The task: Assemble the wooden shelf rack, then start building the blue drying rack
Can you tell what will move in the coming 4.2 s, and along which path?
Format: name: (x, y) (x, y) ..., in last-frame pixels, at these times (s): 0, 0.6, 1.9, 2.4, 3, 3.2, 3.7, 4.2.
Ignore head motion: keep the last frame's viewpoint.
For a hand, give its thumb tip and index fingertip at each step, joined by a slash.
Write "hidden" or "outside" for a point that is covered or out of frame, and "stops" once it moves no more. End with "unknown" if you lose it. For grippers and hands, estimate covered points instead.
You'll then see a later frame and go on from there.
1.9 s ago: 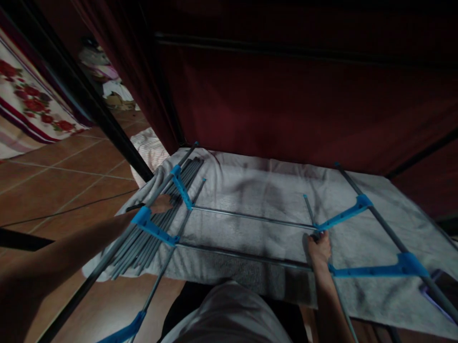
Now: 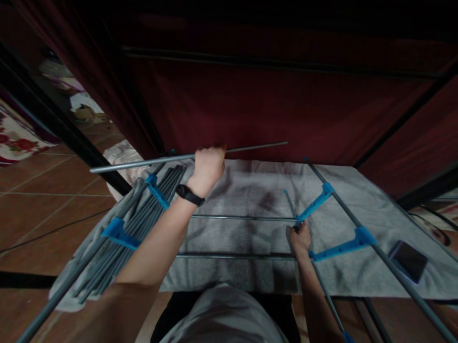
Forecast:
gray metal rod: (208, 154) (222, 219) (234, 236) (230, 230) (239, 231) (237, 231) (241, 232) (241, 230)
left hand: (220, 157)/(224, 153) (232, 219)/(237, 216) (227, 240)/(234, 239) (218, 234)/(223, 233) (215, 233)/(220, 233) (213, 233)/(219, 232) (208, 234)/(213, 233) (195, 230)/(198, 228)
right hand: (293, 228)/(304, 221) (293, 228)/(304, 221) (278, 222)/(282, 222) (277, 221)/(278, 223) (283, 234)/(284, 232) (282, 234)/(284, 231) (285, 230)/(287, 234) (286, 232)/(287, 233)

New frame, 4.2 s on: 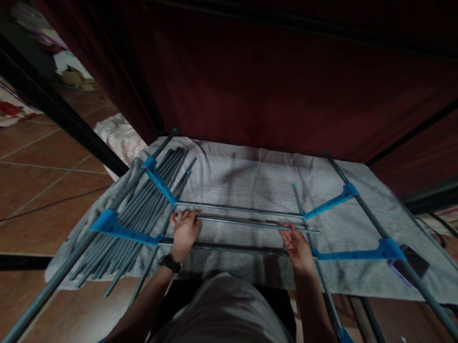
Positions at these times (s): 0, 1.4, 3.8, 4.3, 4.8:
left hand: (196, 220)/(199, 217) (202, 223)/(208, 220) (216, 227)/(213, 226) stops

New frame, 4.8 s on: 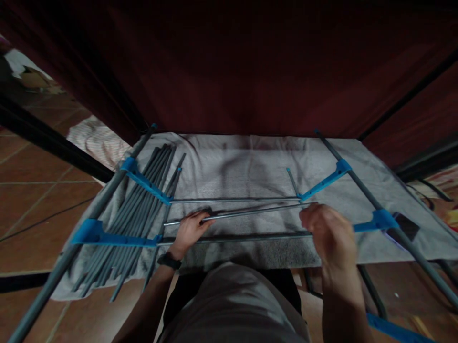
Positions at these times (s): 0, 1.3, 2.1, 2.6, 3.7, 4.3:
left hand: (213, 220)/(210, 219) (194, 214)/(196, 213) (187, 213)/(192, 211) (186, 213)/(190, 211) (199, 218)/(202, 215) (202, 220)/(203, 219)

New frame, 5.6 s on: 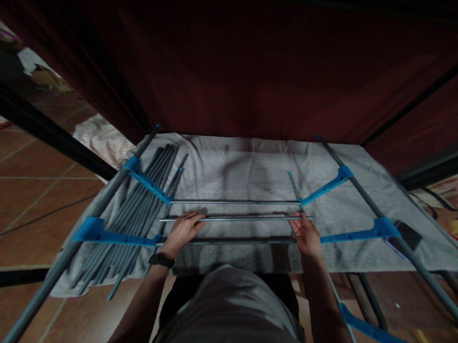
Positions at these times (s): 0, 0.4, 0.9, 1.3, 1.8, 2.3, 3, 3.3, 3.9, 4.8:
gray metal rod: (238, 218) (238, 218) (238, 217) (239, 215) (239, 215) (240, 215) (236, 217) (238, 218) (240, 218) (247, 217)
left hand: (205, 222)/(206, 221) (204, 222)/(206, 219) (199, 218)/(202, 216) (190, 214)/(192, 212) (185, 213)/(187, 210) (194, 214)/(199, 212) (218, 221)/(221, 218) (223, 223)/(225, 220) stops
right hand: (302, 217)/(305, 219) (304, 215)/(305, 219) (306, 215)/(306, 222) (305, 217)/(307, 220) (308, 218)/(314, 215) (306, 218)/(311, 216) (295, 216)/(298, 215) (282, 215)/(283, 214) (275, 211)/(276, 218) (277, 212)/(279, 219)

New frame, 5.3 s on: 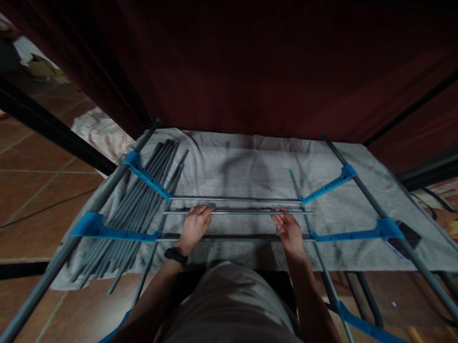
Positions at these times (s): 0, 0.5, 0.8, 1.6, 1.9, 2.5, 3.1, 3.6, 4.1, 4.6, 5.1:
gray metal rod: (239, 212) (243, 211) (245, 210) (245, 210) (243, 211) (238, 208) (233, 207) (218, 203) (199, 200) (181, 198) (179, 198)
left hand: (211, 215)/(215, 212) (200, 211)/(204, 208) (192, 209)/(195, 206) (181, 202)/(177, 200) (177, 202)/(172, 202) (168, 194)/(167, 194) (171, 191)/(164, 186) (176, 190)/(169, 183) (195, 194)/(188, 186) (194, 194)/(189, 187) (184, 192)/(179, 187)
right hand: (284, 212)/(284, 212) (296, 212)/(296, 217) (299, 212)/(298, 218) (300, 214)/(300, 216) (299, 214)/(299, 216) (296, 215)/(297, 215) (296, 216)/(296, 214) (285, 214)/(287, 213) (275, 215)/(278, 213) (267, 218)/(267, 216) (272, 217)/(277, 213)

